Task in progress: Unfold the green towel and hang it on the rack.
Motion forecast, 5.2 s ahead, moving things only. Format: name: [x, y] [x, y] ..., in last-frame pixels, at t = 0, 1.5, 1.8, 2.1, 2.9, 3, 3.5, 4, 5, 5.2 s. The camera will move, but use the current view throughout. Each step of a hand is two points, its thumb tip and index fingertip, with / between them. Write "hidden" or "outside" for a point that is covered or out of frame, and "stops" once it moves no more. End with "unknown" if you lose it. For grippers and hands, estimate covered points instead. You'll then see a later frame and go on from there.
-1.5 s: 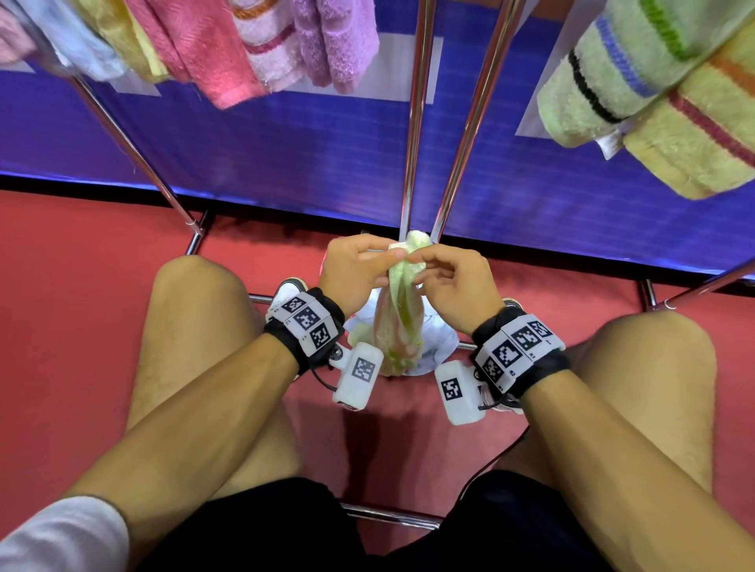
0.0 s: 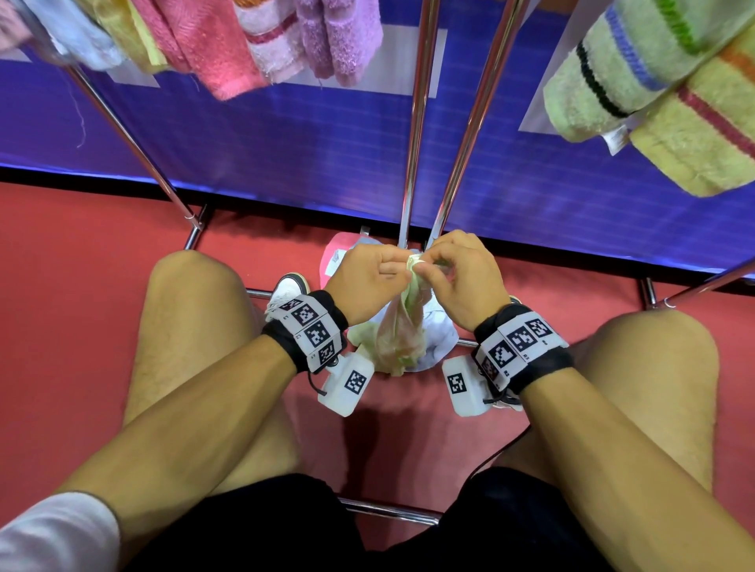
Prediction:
light green towel: [399, 328] [406, 260] [427, 148] outside hidden hidden hidden hidden hidden hidden
left hand: [411, 274]/[424, 260] [398, 158]/[402, 136] outside unknown
right hand: [417, 266]/[422, 271] [449, 150]/[443, 159] outside unknown

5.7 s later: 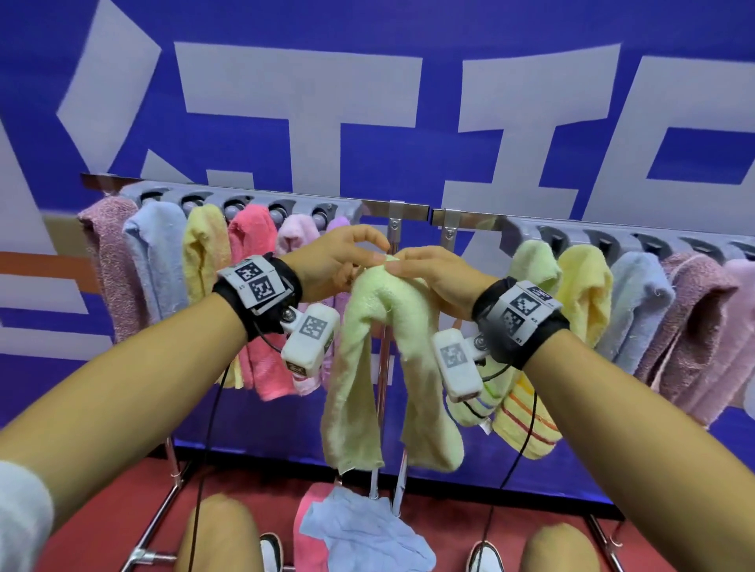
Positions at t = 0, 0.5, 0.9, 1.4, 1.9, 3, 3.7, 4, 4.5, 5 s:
light green towel: [383, 297] [361, 289] [348, 258] [343, 231] [356, 244] [363, 269] [320, 296] [317, 293] [321, 284] [357, 294]
left hand: [386, 261]/[388, 251] [352, 259]/[351, 273] [337, 204]/[334, 234] [340, 187]/[332, 211] [334, 229]/[342, 198] [314, 247]/[331, 208] [334, 314]/[310, 286] [314, 316]/[307, 290] [303, 342]/[300, 312] [317, 321]/[309, 285]
right hand: [383, 270]/[386, 279] [364, 245]/[359, 261] [349, 219]/[344, 241] [346, 186]/[336, 204] [349, 190]/[335, 212] [353, 227]/[355, 246] [346, 259]/[375, 234] [328, 293]/[350, 239] [353, 296]/[364, 236] [343, 283]/[359, 243]

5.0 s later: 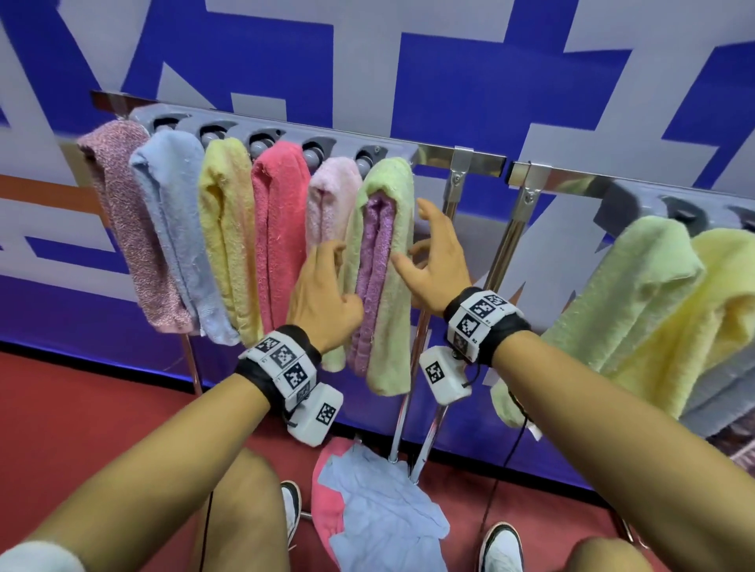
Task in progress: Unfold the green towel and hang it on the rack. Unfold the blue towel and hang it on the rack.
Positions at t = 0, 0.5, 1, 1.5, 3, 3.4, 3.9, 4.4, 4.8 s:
light green towel: [399, 259] [405, 270] [383, 271] [400, 360] stops
light blue towel: [383, 513] [383, 513] [383, 513] [383, 513] [383, 513] [383, 513] [383, 513] [383, 513] [394, 465]
left hand: [352, 294]/[346, 250] [409, 196]/[411, 177] [383, 207]/[403, 170] [428, 273]/[439, 223] [386, 475]/[392, 434] [384, 488]/[382, 458] [373, 493]/[369, 470] [368, 507]/[360, 490] [374, 519]/[369, 495]
right hand: [388, 251]/[412, 202] [426, 214]/[406, 178] [421, 223]/[409, 190] [436, 265]/[438, 228] [407, 486]/[410, 460] [398, 508]/[401, 493] [381, 563]/[382, 557] [397, 546]/[399, 534] [401, 522]/[401, 520]

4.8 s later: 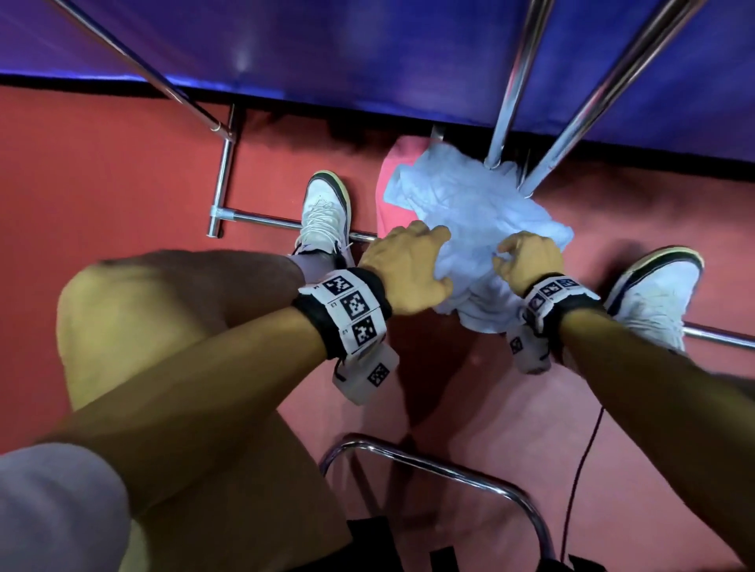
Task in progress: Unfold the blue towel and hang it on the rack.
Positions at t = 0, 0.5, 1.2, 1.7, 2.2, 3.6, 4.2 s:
light blue towel: [478, 230] [486, 318] [472, 416] [455, 406] [482, 414] [499, 355] [497, 338]
left hand: [446, 282]/[442, 241] [488, 276]/[477, 270] [455, 342]/[448, 318] [481, 294]/[482, 337] [541, 415]/[538, 333] [360, 259]/[385, 254] [386, 211]/[399, 217]
right hand: [499, 258]/[499, 255] [536, 258]/[557, 263] [522, 355]/[530, 352] [487, 354]/[459, 291] [596, 327]/[619, 345] outside [731, 254]/[750, 266]

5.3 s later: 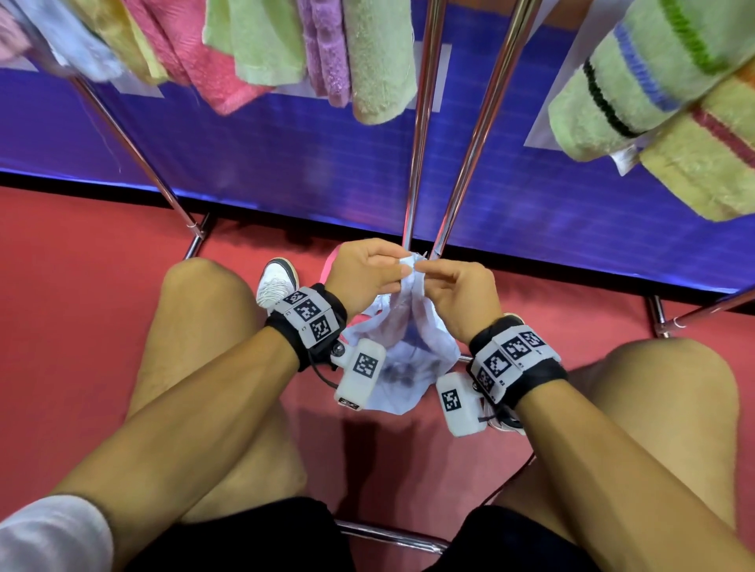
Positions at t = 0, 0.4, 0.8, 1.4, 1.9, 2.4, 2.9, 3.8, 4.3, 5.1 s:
light blue towel: [407, 342] [409, 343] [408, 344] [407, 346] [402, 341] [394, 326] [403, 320] [402, 334] [401, 338] [405, 342]
left hand: [408, 274]/[406, 260] [407, 275]/[410, 265] [408, 271]/[413, 262] [417, 276]/[414, 268] [401, 266]/[401, 256] [357, 237]/[358, 233] [342, 221]/[346, 215] [390, 256]/[385, 252] [407, 262]/[405, 259] [406, 270]/[416, 262]
right hand: [433, 287]/[414, 269] [413, 274]/[420, 279] [418, 267]/[424, 275] [413, 270]/[426, 280] [425, 301]/[427, 298] [453, 281]/[462, 290] [461, 254]/[465, 235] [444, 271]/[434, 267] [419, 272]/[416, 269] [421, 270]/[421, 272]

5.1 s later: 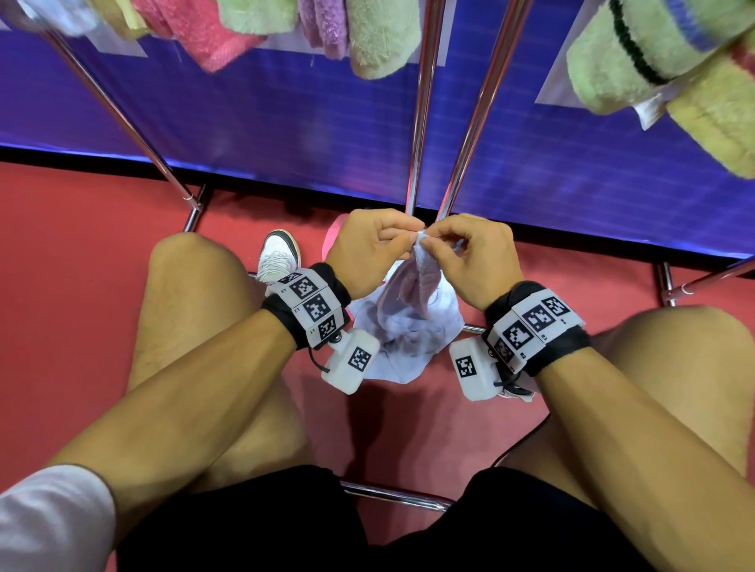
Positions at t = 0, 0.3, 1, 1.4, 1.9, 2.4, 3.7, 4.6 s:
light blue towel: [409, 313] [408, 314] [403, 303] [408, 295] [415, 270] [467, 34] hidden hidden
left hand: [410, 239]/[421, 230] [420, 256]/[419, 236] [401, 230]/[398, 213] [394, 213]/[394, 200] [395, 141]/[396, 123] unknown
right hand: [426, 238]/[426, 240] [423, 245]/[428, 247] [437, 240]/[441, 235] [430, 238]/[435, 218] [448, 155]/[467, 158] unknown

